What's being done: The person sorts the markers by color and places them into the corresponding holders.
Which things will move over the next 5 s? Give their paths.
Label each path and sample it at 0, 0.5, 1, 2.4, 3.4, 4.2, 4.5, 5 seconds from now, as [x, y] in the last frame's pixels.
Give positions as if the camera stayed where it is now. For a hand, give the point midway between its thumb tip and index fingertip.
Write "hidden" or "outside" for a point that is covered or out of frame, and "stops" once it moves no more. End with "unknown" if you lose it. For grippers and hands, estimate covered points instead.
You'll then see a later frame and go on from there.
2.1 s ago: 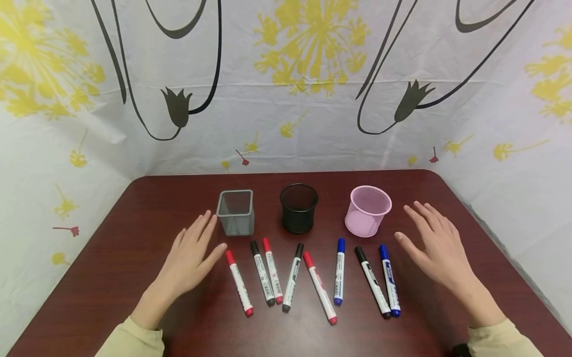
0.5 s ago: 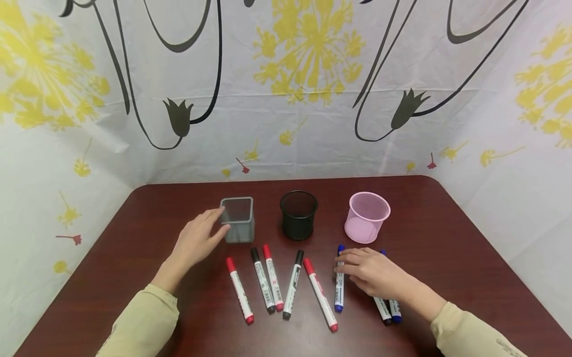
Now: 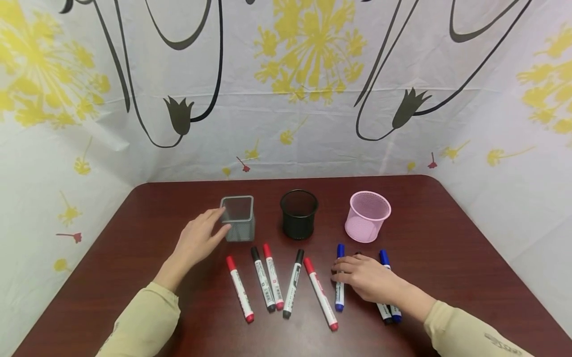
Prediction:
blue-capped white marker: [340, 278] [340, 280] [343, 277] [334, 209] [305, 160] [276, 154] [266, 155] [255, 160]
right hand: [345, 280] [343, 281] [346, 274] [331, 214] [305, 165] [279, 157] [270, 158] [258, 163]

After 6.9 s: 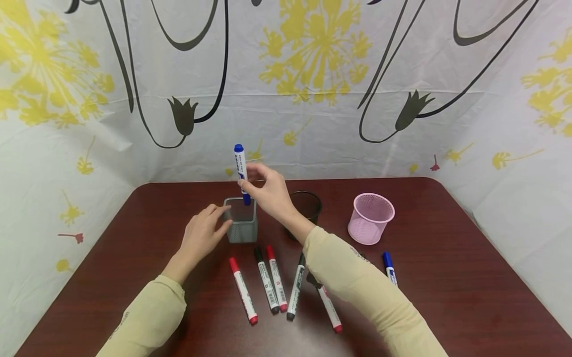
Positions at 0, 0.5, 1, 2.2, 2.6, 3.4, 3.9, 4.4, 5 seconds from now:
blue-capped white marker: [242, 175] [242, 182] [247, 195] [243, 213] stops
right hand: [245, 175] [245, 182] [249, 187] [271, 187] [283, 208] [311, 226] [326, 240] [355, 250] [390, 269]

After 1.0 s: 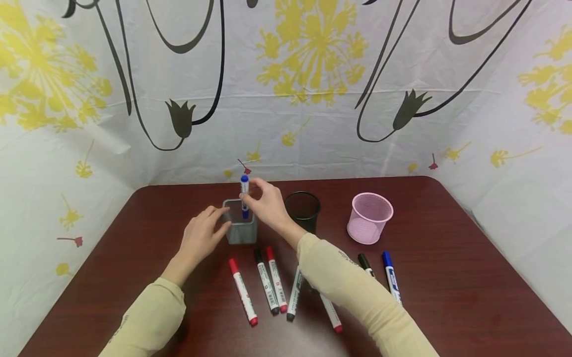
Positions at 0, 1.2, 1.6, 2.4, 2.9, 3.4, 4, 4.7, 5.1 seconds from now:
blue-capped white marker: [245, 196] [241, 214] stops
right hand: [247, 188] [269, 188] [281, 209] [309, 227] [325, 240] [354, 250] [389, 268] [396, 280] [397, 280]

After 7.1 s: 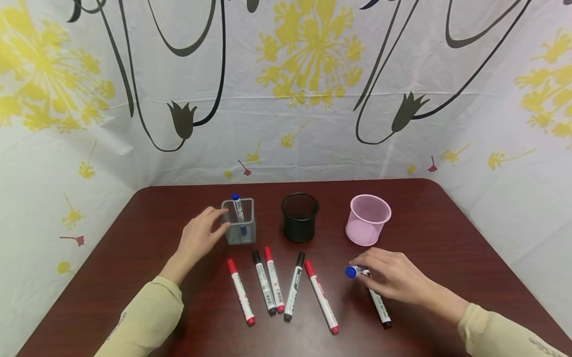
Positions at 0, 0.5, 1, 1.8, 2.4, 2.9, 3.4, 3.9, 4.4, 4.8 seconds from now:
blue-capped white marker: [359, 271] [341, 268] [330, 249] [313, 231] [306, 217] [300, 210] [292, 204] [283, 197] [271, 192] [262, 189]
right hand: [359, 272] [346, 271] [331, 258] [314, 243] [308, 227] [302, 218] [295, 212] [286, 205] [274, 199] [264, 196]

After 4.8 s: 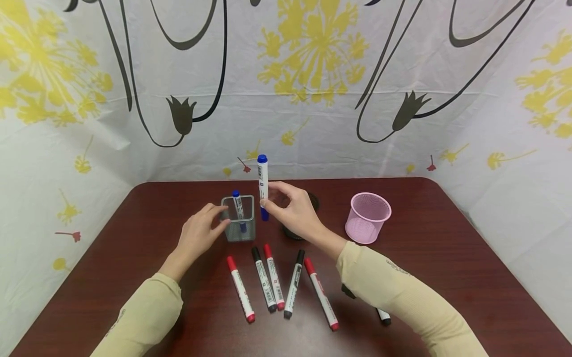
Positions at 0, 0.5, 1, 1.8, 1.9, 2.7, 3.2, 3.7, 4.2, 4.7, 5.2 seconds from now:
blue-capped white marker: [264, 187] [252, 184] [245, 181] [241, 179] [241, 180] [236, 222] stops
right hand: [266, 194] [256, 190] [250, 186] [246, 185] [245, 186] [257, 188] [278, 187] [297, 190] [307, 196] [314, 200] [315, 199]

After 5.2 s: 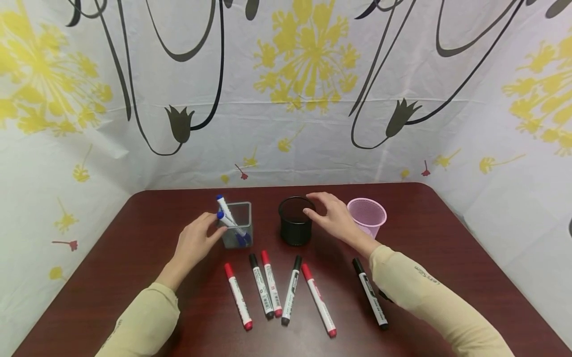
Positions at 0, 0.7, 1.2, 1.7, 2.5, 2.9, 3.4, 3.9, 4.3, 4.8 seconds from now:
left hand: [229, 224] [214, 222] [237, 228] [267, 258] [282, 311] [284, 322] [276, 308] [272, 303] [272, 303] [272, 299]

